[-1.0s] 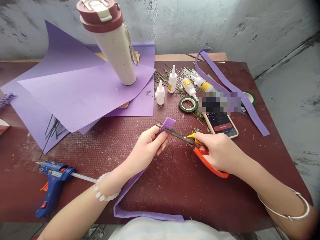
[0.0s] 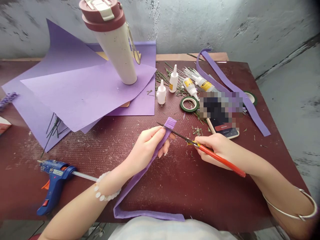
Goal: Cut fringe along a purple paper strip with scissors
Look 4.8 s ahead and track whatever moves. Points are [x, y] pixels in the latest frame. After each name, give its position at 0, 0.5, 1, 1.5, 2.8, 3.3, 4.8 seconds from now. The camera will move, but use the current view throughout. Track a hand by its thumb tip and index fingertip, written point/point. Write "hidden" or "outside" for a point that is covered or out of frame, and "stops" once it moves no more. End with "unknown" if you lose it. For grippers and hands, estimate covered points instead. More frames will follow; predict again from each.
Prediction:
left hand: [170, 127]/[173, 141] [170, 125]/[176, 139] [170, 125]/[174, 139] [169, 126]/[174, 140] [175, 129]/[177, 146] [173, 130]/[179, 145] [170, 126]/[160, 133]
right hand: [197, 156]/[207, 155] [196, 156]/[208, 156] [195, 156]/[207, 156] [196, 156]/[207, 156] [199, 169]/[203, 154] [205, 164]/[198, 157] [217, 153]/[202, 153]

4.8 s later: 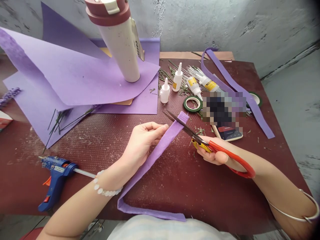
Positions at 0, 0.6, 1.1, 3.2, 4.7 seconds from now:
left hand: [174, 126]/[164, 133] [173, 128]/[166, 129] [175, 133]/[170, 119] [170, 124]/[168, 126] [178, 129]/[174, 133]
right hand: [222, 155]/[205, 154] [220, 155]/[203, 152] [208, 158]/[204, 155] [222, 168]/[214, 155] [187, 163]/[205, 148]

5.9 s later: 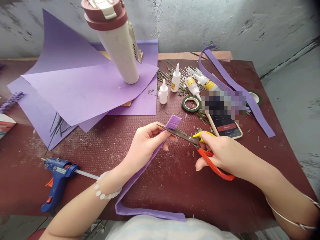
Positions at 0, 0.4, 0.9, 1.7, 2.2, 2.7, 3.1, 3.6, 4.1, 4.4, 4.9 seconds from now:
red and yellow handled scissors: [198, 145] [199, 145] [203, 148] [202, 150] [203, 149] [203, 149] [201, 147] [198, 146] [196, 145] [198, 146] [198, 147]
left hand: [176, 130]/[172, 136] [174, 129]/[172, 135] [173, 127]/[170, 140] [175, 129]/[172, 142] [175, 129]/[172, 142] [175, 129]/[172, 143] [178, 134]/[173, 140] [171, 128]/[168, 135] [175, 133]/[169, 139] [176, 134]/[171, 140] [181, 135]/[170, 140]
right hand: [188, 160]/[204, 149] [189, 158]/[205, 148] [201, 169]/[206, 160] [196, 168]/[198, 160] [198, 170]/[199, 159] [196, 163]/[198, 160] [194, 170]/[202, 158] [187, 174]/[200, 151] [190, 180]/[196, 146] [192, 183]/[195, 147] [183, 174]/[200, 151]

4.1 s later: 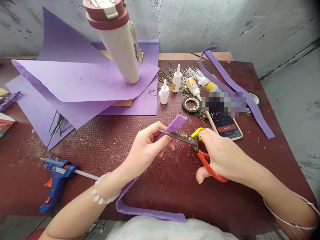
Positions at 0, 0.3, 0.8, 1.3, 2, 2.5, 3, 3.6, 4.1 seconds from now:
red and yellow handled scissors: [197, 145] [199, 147] [198, 148] [199, 148] [203, 152] [201, 153] [202, 153] [201, 150] [199, 147]
long folded purple paper strip: [130, 184] [130, 184] [130, 184] [130, 184] [129, 187] [125, 190] [127, 189] stops
left hand: [176, 134]/[170, 140] [177, 135]/[172, 141] [182, 135]/[171, 141] [181, 136]/[171, 141] [174, 130]/[170, 144] [176, 132]/[172, 145] [175, 132]/[173, 146] [177, 134]/[173, 143] [176, 133]/[173, 139]
right hand: [191, 180]/[197, 146] [193, 184]/[196, 148] [183, 175]/[200, 152] [184, 168]/[203, 153] [218, 176]/[207, 164] [220, 180]/[203, 163] [209, 177]/[205, 162] [203, 183]/[203, 159] [194, 177]/[203, 154]

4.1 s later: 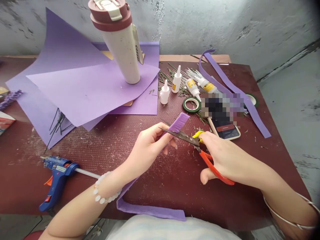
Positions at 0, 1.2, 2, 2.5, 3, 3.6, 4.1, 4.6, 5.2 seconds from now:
right hand: [194, 175]/[202, 152] [200, 167]/[208, 162] [198, 169]/[205, 160] [195, 168]/[204, 159] [196, 166]/[207, 161] [207, 169]/[203, 160] [190, 172]/[203, 151] [185, 159]/[202, 146] [188, 152]/[204, 150]

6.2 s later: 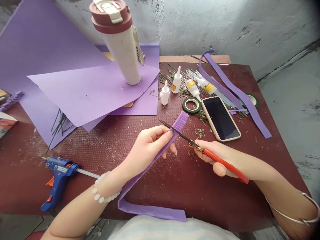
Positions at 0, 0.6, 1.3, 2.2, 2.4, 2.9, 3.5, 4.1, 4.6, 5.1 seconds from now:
red and yellow handled scissors: [202, 149] [202, 149] [204, 149] [197, 143] [197, 143] [197, 147] [199, 147] [200, 149] [201, 149] [200, 147]
left hand: [177, 131]/[174, 142] [177, 131]/[174, 143] [179, 133]/[175, 142] [176, 128]/[173, 134] [176, 128]/[171, 134] [176, 130]/[173, 137] [175, 129]/[171, 137] [177, 130]/[174, 143] [177, 130]/[174, 142] [178, 131]/[175, 140]
right hand: [198, 175]/[207, 159] [198, 168]/[199, 160] [197, 166]/[205, 160] [187, 166]/[202, 146] [186, 163]/[201, 146] [188, 164]/[203, 152] [195, 161]/[205, 154] [197, 174]/[202, 160] [196, 167]/[200, 161] [194, 169]/[205, 156]

